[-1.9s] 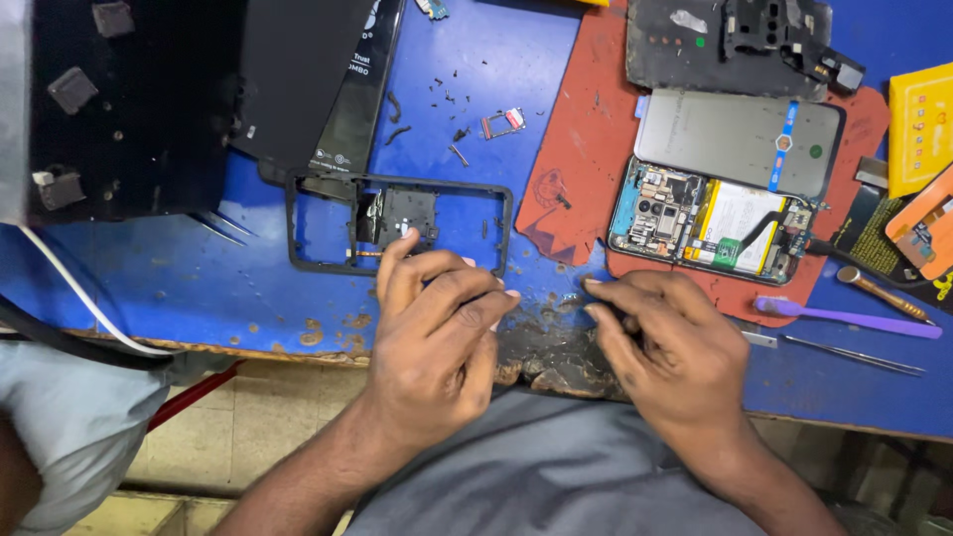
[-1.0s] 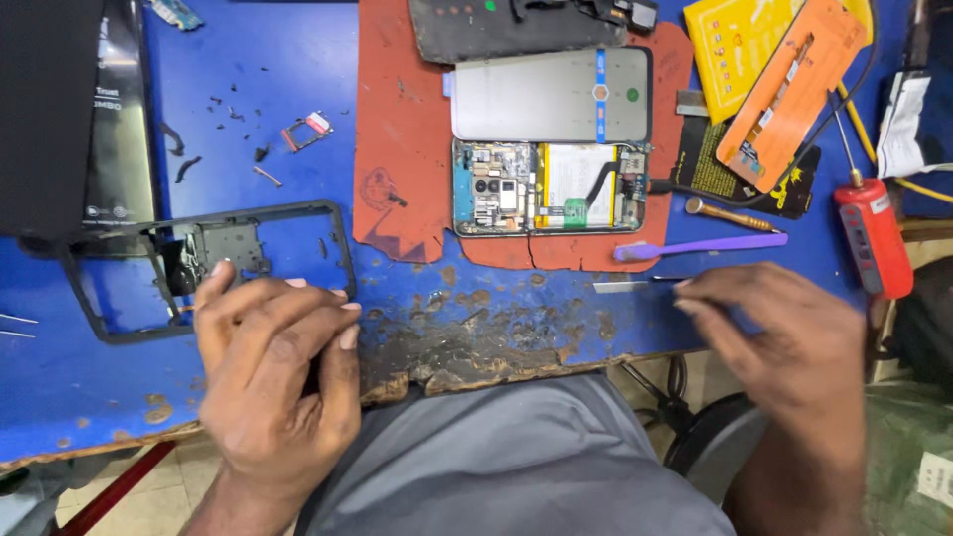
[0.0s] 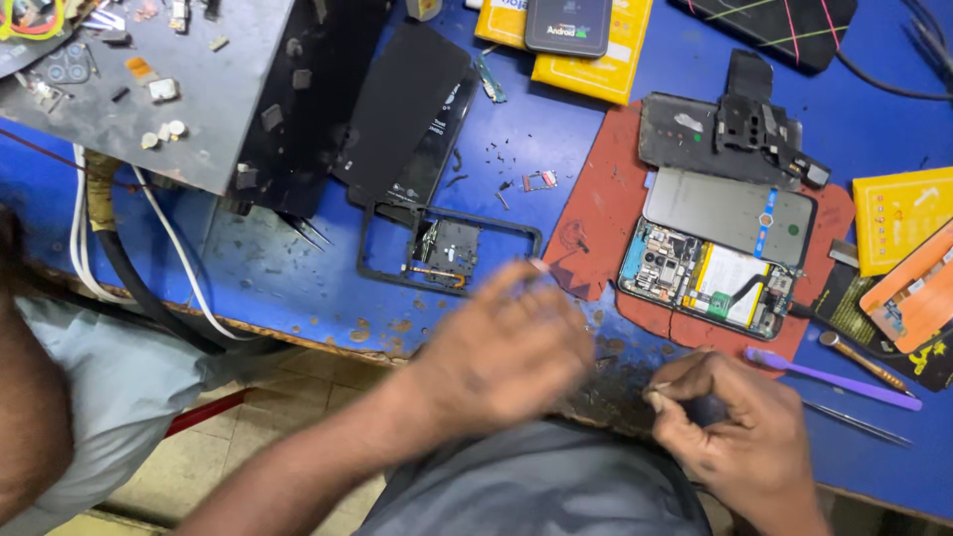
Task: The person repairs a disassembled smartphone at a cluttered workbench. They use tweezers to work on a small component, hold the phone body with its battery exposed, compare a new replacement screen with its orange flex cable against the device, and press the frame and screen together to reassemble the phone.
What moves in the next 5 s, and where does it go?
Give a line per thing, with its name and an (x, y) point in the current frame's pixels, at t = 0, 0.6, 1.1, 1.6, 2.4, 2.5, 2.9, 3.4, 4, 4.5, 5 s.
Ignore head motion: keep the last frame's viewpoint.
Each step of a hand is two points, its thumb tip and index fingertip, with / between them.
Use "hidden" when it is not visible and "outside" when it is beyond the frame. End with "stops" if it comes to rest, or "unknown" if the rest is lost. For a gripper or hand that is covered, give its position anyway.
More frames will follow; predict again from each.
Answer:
small white plastic glue bottle: hidden hidden (463, 102) (401, 316) (254, 290) (274, 298) (283, 307) (274, 307) (273, 305) (263, 312) (276, 315)
small flat metal blade: (655, 389) (627, 359) (647, 353) (633, 358) (589, 347) (568, 345) (495, 344) (467, 351) (462, 351) stops
left hand: (567, 343)/(569, 333) outside (475, 123)/(445, 114) (418, 325)/(398, 300) (265, 302)/(235, 272) (259, 315)/(243, 279) (266, 329)/(268, 286) (260, 315)/(254, 288) (260, 312)/(254, 286) (239, 326)/(238, 287) (260, 328)/(259, 293)
right hand: (660, 399)/(682, 396) (631, 368)/(655, 369) (659, 362)/(679, 354) (649, 356)/(659, 350) (605, 344)/(609, 336) (582, 339)/(587, 332) (516, 341)/(510, 326) (489, 349)/(479, 334) (484, 348)/(475, 335) stops

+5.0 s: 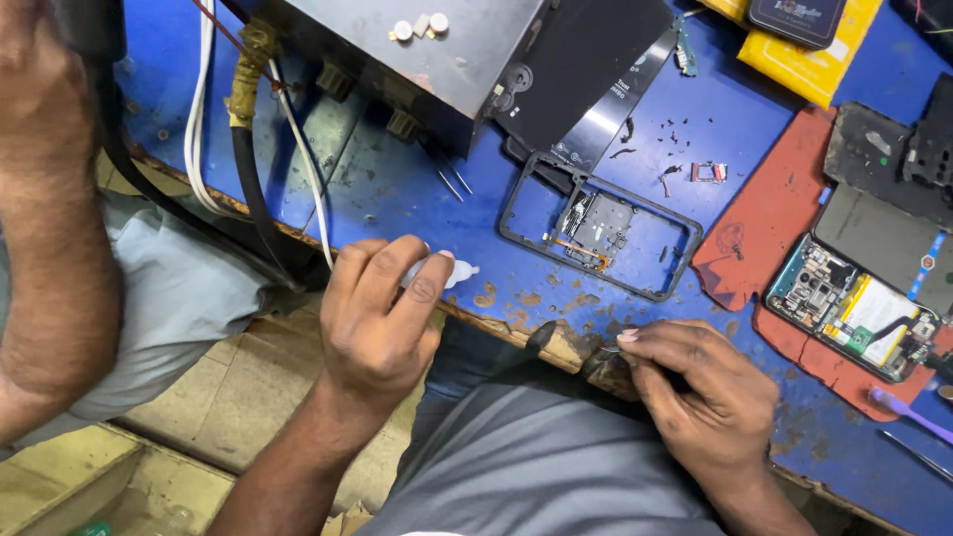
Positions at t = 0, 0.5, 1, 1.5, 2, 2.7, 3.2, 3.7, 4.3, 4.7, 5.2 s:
small white plastic glue bottle: (448, 272) (429, 269) (444, 269) (453, 272) (455, 274) (391, 241) (402, 209) (426, 190) stops
small flat metal blade: (612, 350) (621, 348) (616, 349) (618, 350) (622, 350) (636, 345) (693, 339) (745, 344) (835, 368) (824, 358) (809, 408)
left hand: (422, 282)/(442, 247) (395, 282)/(421, 240) (415, 281)/(442, 246) (422, 280)/(447, 246) (437, 276)/(452, 249) (400, 254)/(391, 226) (421, 222)/(390, 196) (424, 209)/(404, 177) (493, 321)/(503, 321) (645, 355)/(673, 345) (704, 355)/(725, 335)
right hand: (638, 351)/(637, 337) (646, 350)/(647, 337) (641, 350)/(644, 336) (643, 350)/(646, 337) (649, 349)/(650, 336) (660, 347)/(665, 334) (705, 343)/(718, 332) (747, 347)/(764, 335) (824, 379)/(834, 378) (803, 380)/(810, 367) (820, 428)/(832, 421)

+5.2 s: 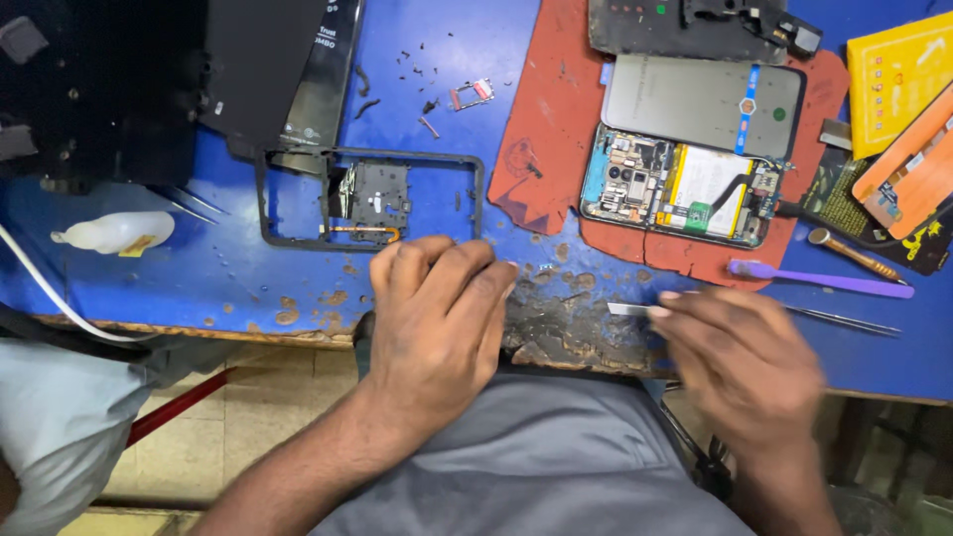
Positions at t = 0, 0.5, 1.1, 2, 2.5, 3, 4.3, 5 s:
long silver tweezers: (828, 317) (823, 318) (682, 317) (557, 319) (575, 310) (716, 271) (657, 286) (594, 267)
tiny phone component: (545, 268) hidden hidden (484, 333) (488, 332) (425, 316) (420, 315) (316, 339)
left hand: (508, 292)/(512, 266) (543, 300)/(553, 260) (537, 327)/(520, 327) (468, 343)/(462, 332) (457, 350)/(444, 340) (408, 324)/(399, 315) (406, 315)/(400, 303) (298, 345)/(282, 334)
right hand: (677, 319)/(677, 310) (846, 338)/(853, 313) (642, 352)/(649, 316) (498, 337)/(503, 325) (517, 327)/(518, 315) (640, 274)/(656, 267) (588, 282)/(602, 264) (512, 272)/(535, 262)

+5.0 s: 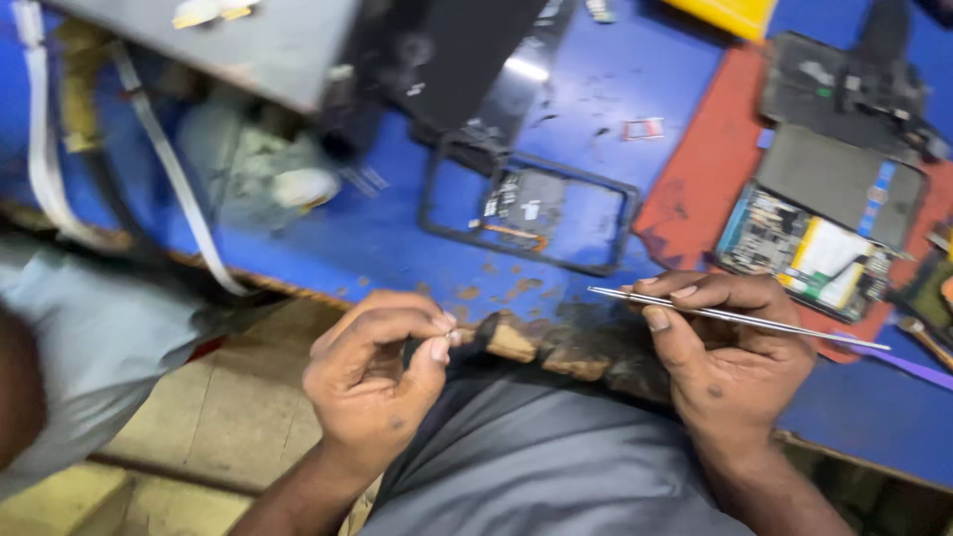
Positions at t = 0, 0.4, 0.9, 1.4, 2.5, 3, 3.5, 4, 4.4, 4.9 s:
long silver tweezers: (739, 319) (562, 286) (521, 283) (533, 282) (510, 305) (511, 303) (512, 302) (511, 302) (510, 299) (513, 293)
tiny phone component: (451, 335) (377, 306) (368, 302) (370, 302) hidden (378, 303) stops
left hand: (441, 338)/(438, 325) (372, 313)/(362, 304) (363, 308)/(350, 298) (365, 307)/(352, 295) unknown
right hand: (657, 308)/(687, 303) (499, 289)/(515, 271) (466, 281)/(477, 262) (470, 285)/(492, 275) (450, 310)/(465, 288) (451, 310)/(466, 288) (451, 309)/(466, 286) stops

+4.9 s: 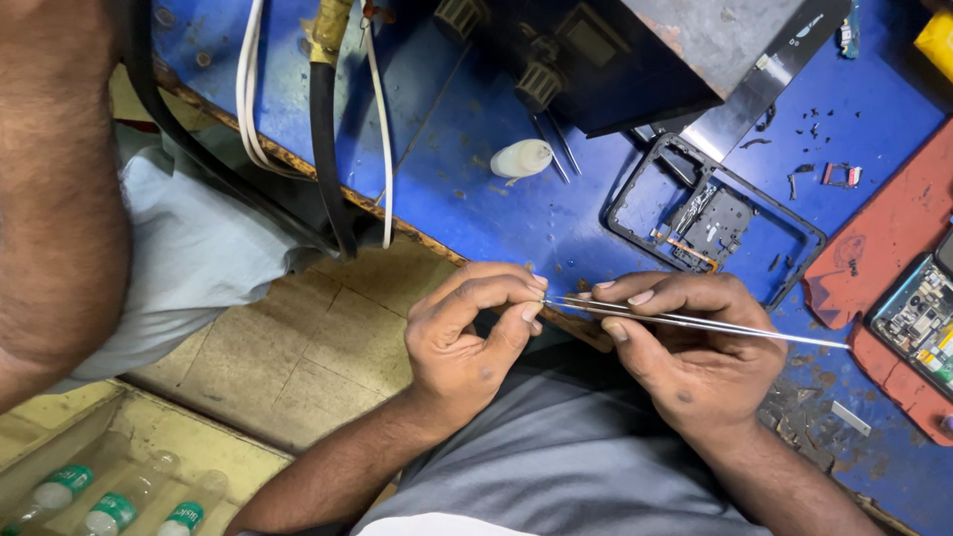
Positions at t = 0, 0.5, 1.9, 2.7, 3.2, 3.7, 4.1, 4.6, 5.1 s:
long silver tweezers: (698, 323) (832, 349) outside outside stops
tiny phone component: (546, 302) (569, 322) (800, 380) (801, 383) stops
left hand: (533, 302)/(532, 291) (556, 324)/(557, 322) (787, 378)/(784, 377) (785, 383)/(778, 381) (783, 383)/(781, 381) (787, 384)/(786, 382) stops
right hand: (618, 320)/(650, 299) (749, 339)/(778, 330) (877, 423)/(923, 425) (860, 419)/(910, 419) stops

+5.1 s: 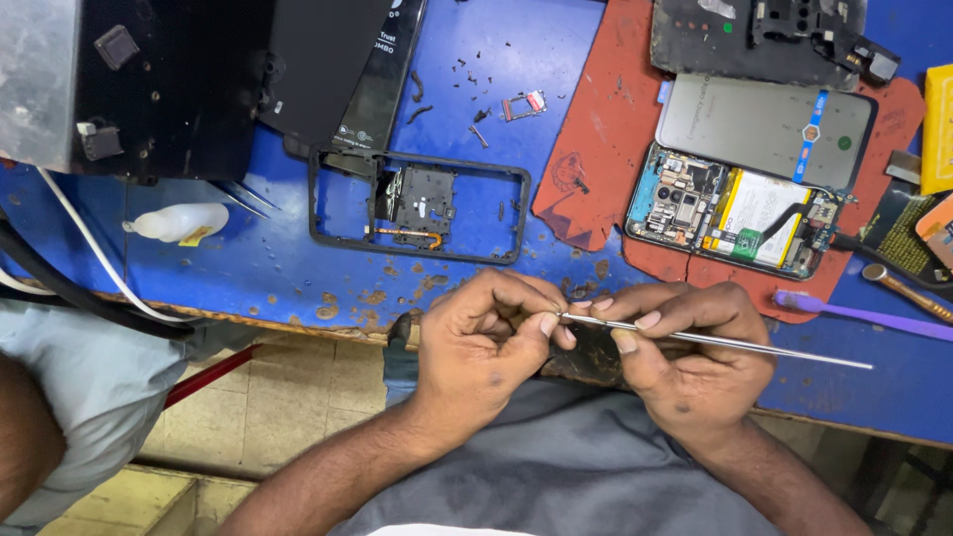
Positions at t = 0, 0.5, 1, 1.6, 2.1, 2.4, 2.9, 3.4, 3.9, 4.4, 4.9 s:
long silver tweezers: (715, 341) (713, 342) (712, 340) (712, 340) (742, 355) (683, 368) (680, 374) (678, 377) (676, 363) (676, 367) (683, 368)
tiny phone component: (561, 314) (560, 315) (559, 315) (559, 315) (570, 340) (581, 362) (584, 356) (587, 363) (584, 350) (587, 350) (586, 341)
left hand: (548, 320)/(542, 316) (547, 321)/(546, 315) (548, 320)/(543, 316) (545, 319)/(541, 315) (546, 337)/(549, 328) (559, 355)/(559, 351) (569, 359)/(563, 351) (572, 367)/(564, 353) (566, 350)/(562, 342) (569, 352)/(563, 339) (572, 343)/(571, 333)
right hand: (624, 332)/(662, 317) (623, 332)/(661, 318) (621, 332)/(658, 318) (622, 331)/(660, 316) (673, 337)/(681, 313) (615, 358)/(640, 354) (600, 362)/(662, 375) (598, 362)/(662, 386) (595, 355)/(659, 371) (593, 345)/(658, 374) (593, 347)/(660, 373)

